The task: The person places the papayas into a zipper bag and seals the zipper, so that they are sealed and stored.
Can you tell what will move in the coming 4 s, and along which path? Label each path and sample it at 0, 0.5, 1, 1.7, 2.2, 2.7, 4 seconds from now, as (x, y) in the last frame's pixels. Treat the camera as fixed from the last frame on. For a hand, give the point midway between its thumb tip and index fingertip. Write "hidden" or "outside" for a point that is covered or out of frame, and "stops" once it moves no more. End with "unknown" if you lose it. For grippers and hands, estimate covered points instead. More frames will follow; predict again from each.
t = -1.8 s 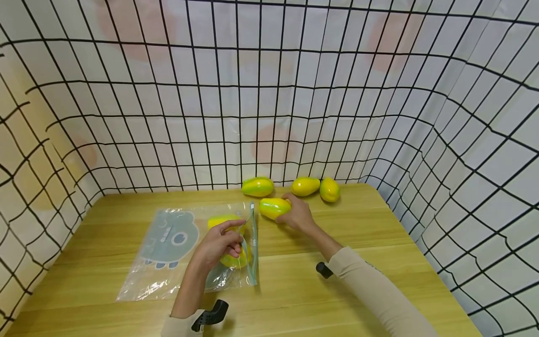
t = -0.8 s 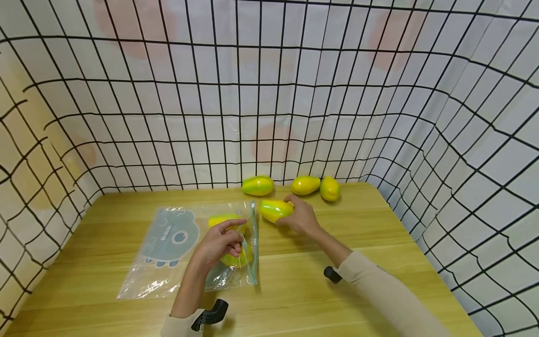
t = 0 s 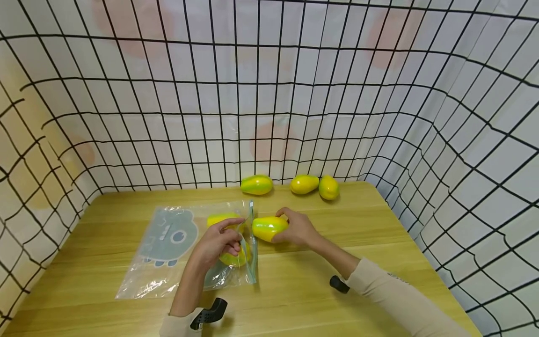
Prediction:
yellow-green papaya: (269, 228) (263, 232) (261, 230) (257, 230) (253, 230) (248, 230) (231, 224)
yellow-green papaya: (226, 224) (226, 224) (226, 224) (217, 223) (211, 223) (206, 224) (192, 223)
right hand: (277, 228) (271, 231) (270, 228) (267, 230) (263, 228) (261, 227) (251, 226)

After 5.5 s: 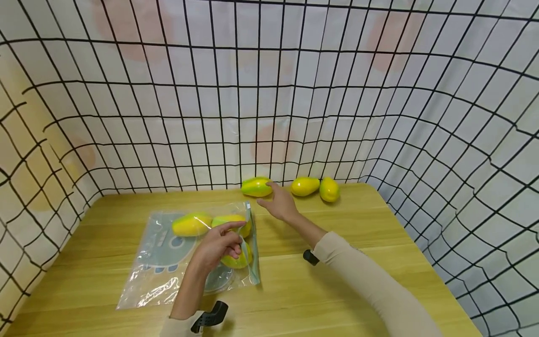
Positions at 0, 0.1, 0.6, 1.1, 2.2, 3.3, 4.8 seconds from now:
right hand: (266, 191) (266, 188) (263, 178) (263, 178) (264, 188) (260, 190) (259, 191)

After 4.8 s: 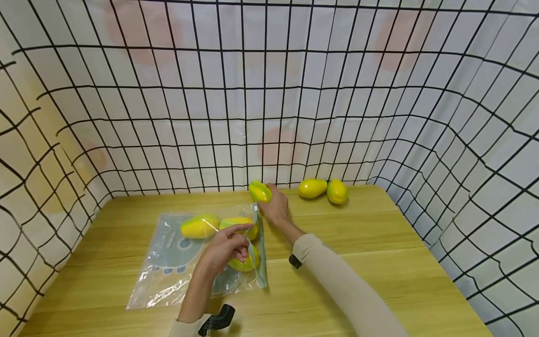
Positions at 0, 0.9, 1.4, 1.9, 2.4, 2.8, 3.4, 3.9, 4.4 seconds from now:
yellow-green papaya: (261, 193) (264, 196) (272, 205) (278, 219) (283, 234) (282, 246) (280, 247) (275, 248) (268, 255)
yellow-green papaya: (241, 257) (241, 257) (241, 257) (241, 257) (241, 257) (241, 257) (241, 257) (236, 254) (227, 250)
right hand: (266, 192) (270, 195) (277, 204) (285, 215) (289, 227) (288, 238) (287, 239) (281, 240) (275, 246)

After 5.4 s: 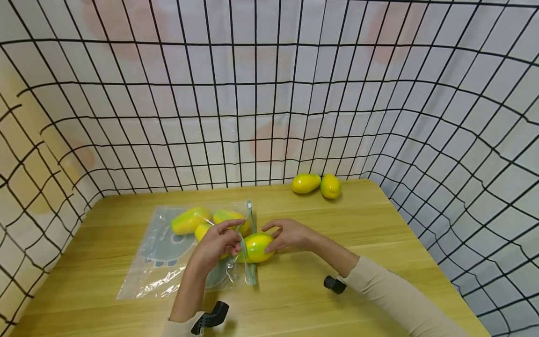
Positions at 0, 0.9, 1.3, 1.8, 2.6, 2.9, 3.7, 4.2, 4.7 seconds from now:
yellow-green papaya: (254, 248) (239, 251) (234, 251) (224, 253) stops
yellow-green papaya: (211, 241) (201, 241) (195, 242) (187, 246) stops
right hand: (267, 240) (257, 245) (253, 245) (248, 246) (268, 235) (295, 214) (332, 173) (335, 176) (335, 180)

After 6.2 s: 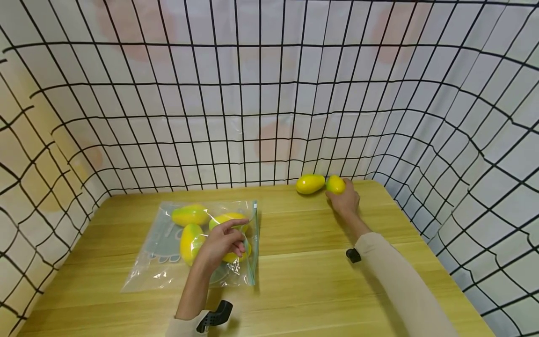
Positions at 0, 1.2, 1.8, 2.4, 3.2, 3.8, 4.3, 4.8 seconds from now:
yellow-green papaya: (227, 251) (227, 251) (227, 251) (227, 251) (227, 251) (227, 251) (219, 242) (212, 237)
yellow-green papaya: (335, 185) (318, 183) (287, 213) (274, 237) (270, 242) (269, 243) (259, 246) (253, 248)
right hand: (339, 185) (322, 183) (291, 209) (279, 231) (283, 239) (281, 240) (270, 243) (265, 245)

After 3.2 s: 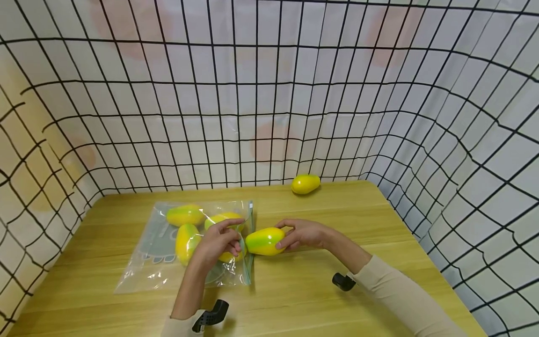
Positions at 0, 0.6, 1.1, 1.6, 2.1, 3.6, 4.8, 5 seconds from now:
yellow-green papaya: (223, 250) (223, 250) (215, 241) (207, 237) (205, 236) (198, 238) stops
yellow-green papaya: (266, 242) (265, 243) (255, 246) (249, 248) (243, 250) (226, 261) stops
yellow-green papaya: (187, 243) (187, 243) (184, 245) (181, 245) (177, 245) (169, 244) stops
right hand: (279, 238) (277, 240) (266, 243) (261, 244) (260, 245) (250, 251) (281, 212) (291, 199)

